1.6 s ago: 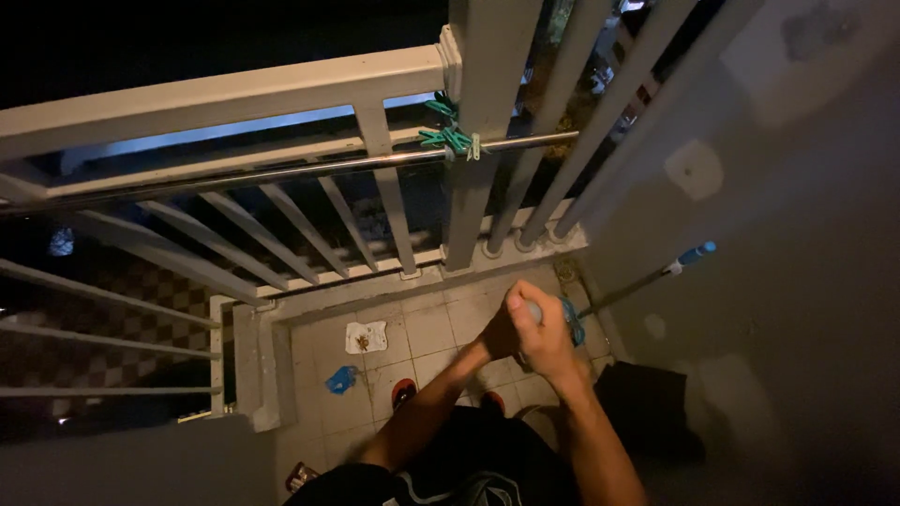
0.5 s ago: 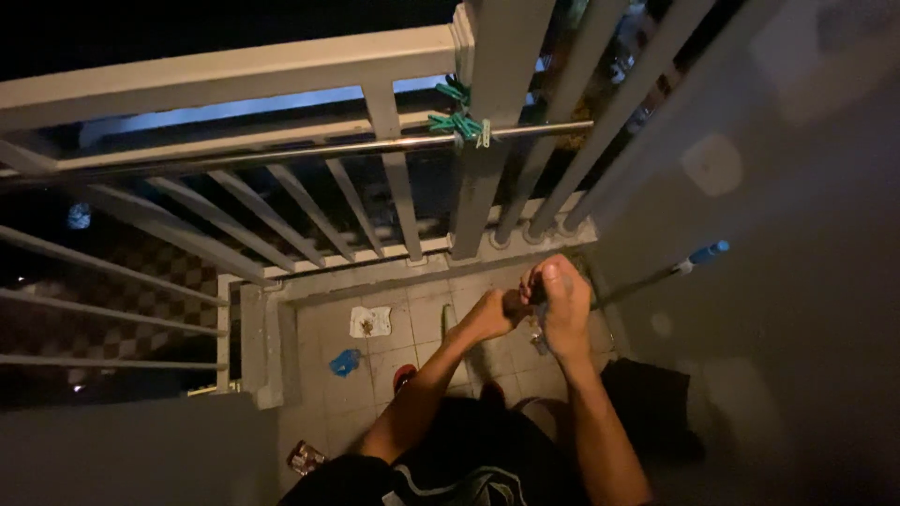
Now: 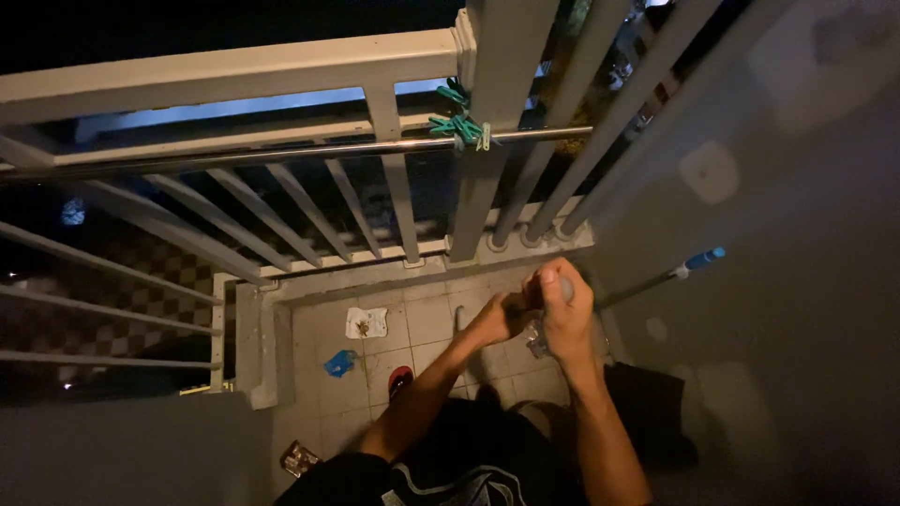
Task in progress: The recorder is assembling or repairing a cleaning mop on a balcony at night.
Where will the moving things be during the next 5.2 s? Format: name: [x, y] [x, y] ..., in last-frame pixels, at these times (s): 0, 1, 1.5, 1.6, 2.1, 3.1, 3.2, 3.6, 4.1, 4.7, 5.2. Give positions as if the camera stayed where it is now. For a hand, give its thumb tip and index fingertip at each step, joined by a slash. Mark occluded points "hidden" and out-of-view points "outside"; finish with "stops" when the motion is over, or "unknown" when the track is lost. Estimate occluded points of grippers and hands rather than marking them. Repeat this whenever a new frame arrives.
grey-handled broom: [523, 305] [521, 310] [530, 310] [531, 313] [529, 312] [555, 315] [555, 317] [547, 317] [533, 319] [533, 303] [527, 287]
left hand: [537, 312]/[532, 313] [546, 316]/[542, 311] [536, 315]/[537, 305] [537, 319]/[539, 311] [532, 319]/[535, 317] [559, 323]/[557, 320] [558, 323]/[558, 319] [558, 320]/[553, 307] [551, 320]/[550, 311] [531, 311]/[526, 306] [520, 296]/[526, 286]
right hand: [546, 270]/[538, 287] [517, 283]/[519, 296] [541, 291]/[534, 297] [554, 291]/[540, 297] [573, 277]/[556, 296] [589, 280]/[576, 299] [588, 281]/[576, 300] [564, 288]/[561, 302] [534, 291]/[535, 302] [565, 285]/[549, 288] [551, 267]/[542, 271]

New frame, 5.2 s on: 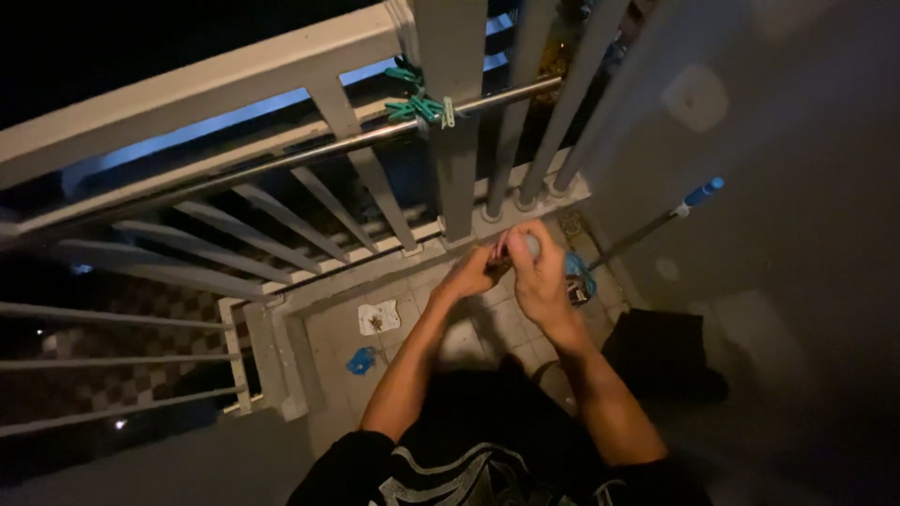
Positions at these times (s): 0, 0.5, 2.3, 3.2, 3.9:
grey-handled broom: [503, 259] [512, 254] [521, 271] [515, 296] [507, 288]
left hand: [504, 269]/[509, 258] [512, 259]/[523, 249] [534, 273]/[534, 266] [525, 304]/[523, 303] [525, 296]/[520, 302]
right hand: [513, 234]/[507, 240] [521, 231]/[518, 241] [510, 246]/[514, 253] [523, 258]/[508, 281] [503, 247]/[505, 278]

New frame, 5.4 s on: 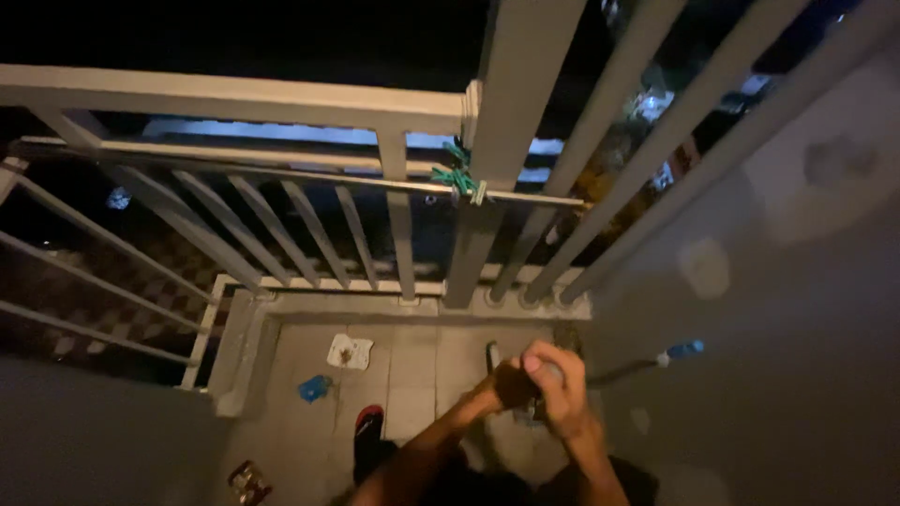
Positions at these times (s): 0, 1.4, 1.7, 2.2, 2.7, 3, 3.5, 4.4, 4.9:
grey-handled broom: [530, 382] [514, 368] [516, 368] [523, 371] [517, 379] [511, 381] [526, 385] [504, 356] [500, 363]
left hand: [541, 382]/[541, 379] [517, 378]/[521, 378] [514, 381]/[521, 380] [529, 380]/[525, 383] [532, 387]/[536, 378] [523, 384]/[542, 376] [543, 375]/[546, 376] [510, 365]/[516, 346] [498, 372]/[496, 375]
right hand: [531, 359]/[529, 368] [542, 330]/[534, 355] [537, 328]/[531, 354] [531, 339]/[527, 361] [508, 355]/[510, 367] [496, 365]/[500, 373] [517, 363]/[515, 374] [519, 340]/[523, 338] [516, 339]/[509, 354]

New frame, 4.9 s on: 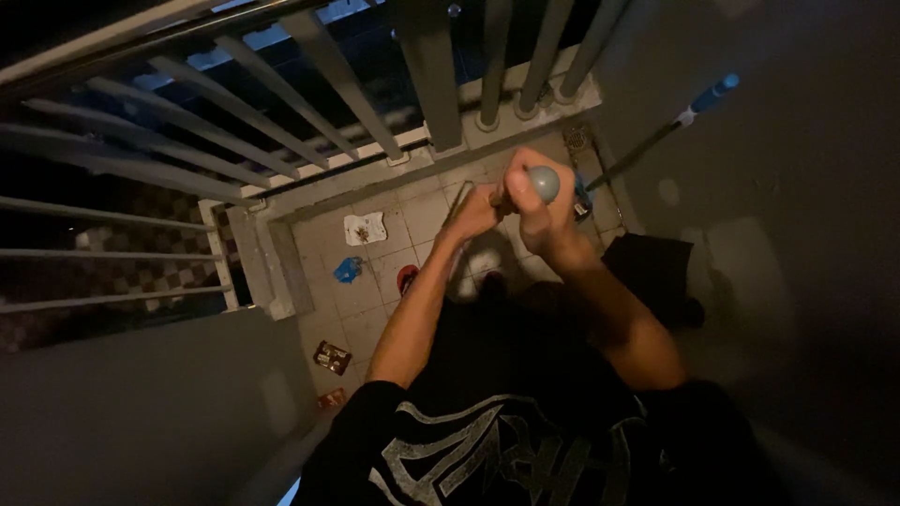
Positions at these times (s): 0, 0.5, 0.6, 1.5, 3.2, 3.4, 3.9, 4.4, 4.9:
grey-handled broom: [506, 201] [518, 207] [519, 208] [510, 201] [526, 194] [531, 191] [515, 174] [510, 170] [529, 162]
left hand: [507, 207]/[506, 211] [532, 204]/[533, 200] [534, 202]/[534, 198] [516, 203]/[510, 202] [541, 195]/[543, 182] [536, 190]/[544, 178] [518, 169]/[523, 151] [510, 171]/[519, 152] [533, 167]/[544, 143]
right hand: [516, 175]/[513, 194] [511, 191]/[520, 202] [509, 194]/[521, 203] [561, 144]/[530, 180] [541, 176]/[516, 176] [570, 170]/[527, 170] [516, 147]/[517, 153] [513, 152]/[515, 153] [546, 144]/[553, 136]

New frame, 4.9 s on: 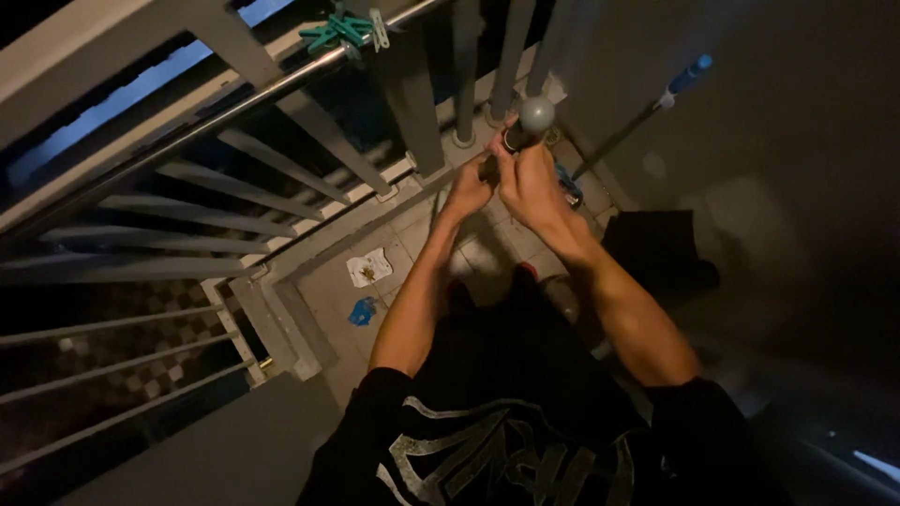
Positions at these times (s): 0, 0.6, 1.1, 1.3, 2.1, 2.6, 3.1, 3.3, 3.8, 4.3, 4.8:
grey-handled broom: [494, 166] [523, 152] [537, 149] [537, 146] [527, 141] [512, 141] [490, 147] [491, 146] [527, 141] [545, 142] [524, 145]
left hand: [502, 170]/[507, 146] [533, 164]/[542, 142] [554, 159]/[559, 142] [554, 156]/[556, 141] [540, 145]/[547, 129] [516, 154]/[526, 129] [497, 154]/[500, 145] [496, 157]/[505, 140] [523, 159]/[536, 144] [554, 157]/[564, 142] [537, 154]/[544, 140]
right hand: [499, 146]/[504, 137] [533, 127]/[553, 102] [552, 129]/[591, 83] [546, 127]/[587, 81] [532, 114]/[557, 69] [517, 114]/[529, 88] [492, 119]/[499, 96] [494, 117]/[502, 93] [540, 111]/[556, 84] [557, 111]/[585, 69] [528, 117]/[555, 71]

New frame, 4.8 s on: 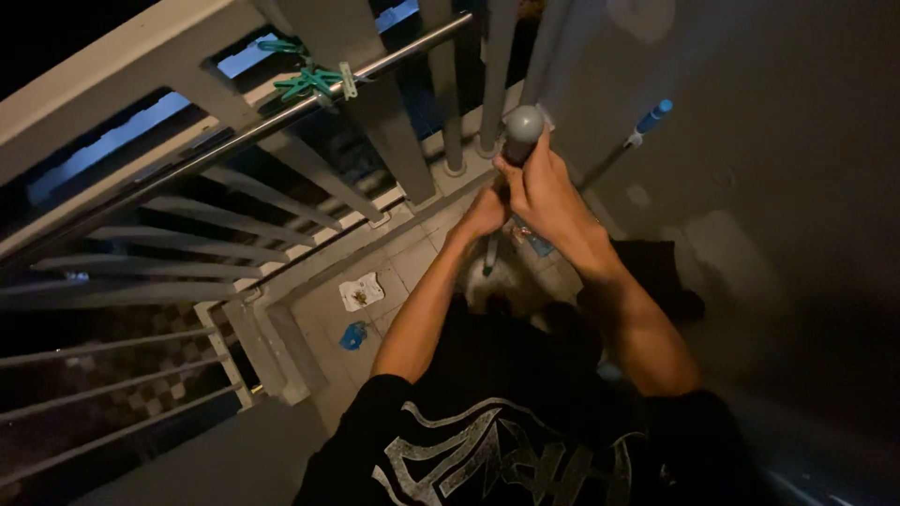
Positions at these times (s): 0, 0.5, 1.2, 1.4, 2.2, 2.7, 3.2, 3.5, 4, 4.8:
grey-handled broom: [505, 183] [489, 183] [483, 188] [486, 189] [495, 203] [490, 198] [483, 201] [486, 200] [500, 195] [516, 194]
left hand: [520, 189]/[527, 176] [493, 192]/[501, 156] [487, 197]/[492, 178] [494, 197]/[502, 188] [506, 209]/[514, 196] [503, 216]/[499, 192] [493, 218]/[474, 203] [495, 214]/[482, 199] [507, 210]/[500, 197] [516, 207]/[519, 190]
right hand: [503, 161]/[526, 120] [480, 161]/[507, 132] [475, 171]/[498, 149] [480, 167]/[508, 137] [488, 181]/[504, 160] [488, 176]/[503, 149] [484, 178]/[492, 154] [489, 173]/[500, 147] [505, 168]/[516, 144] [517, 169]/[527, 152]

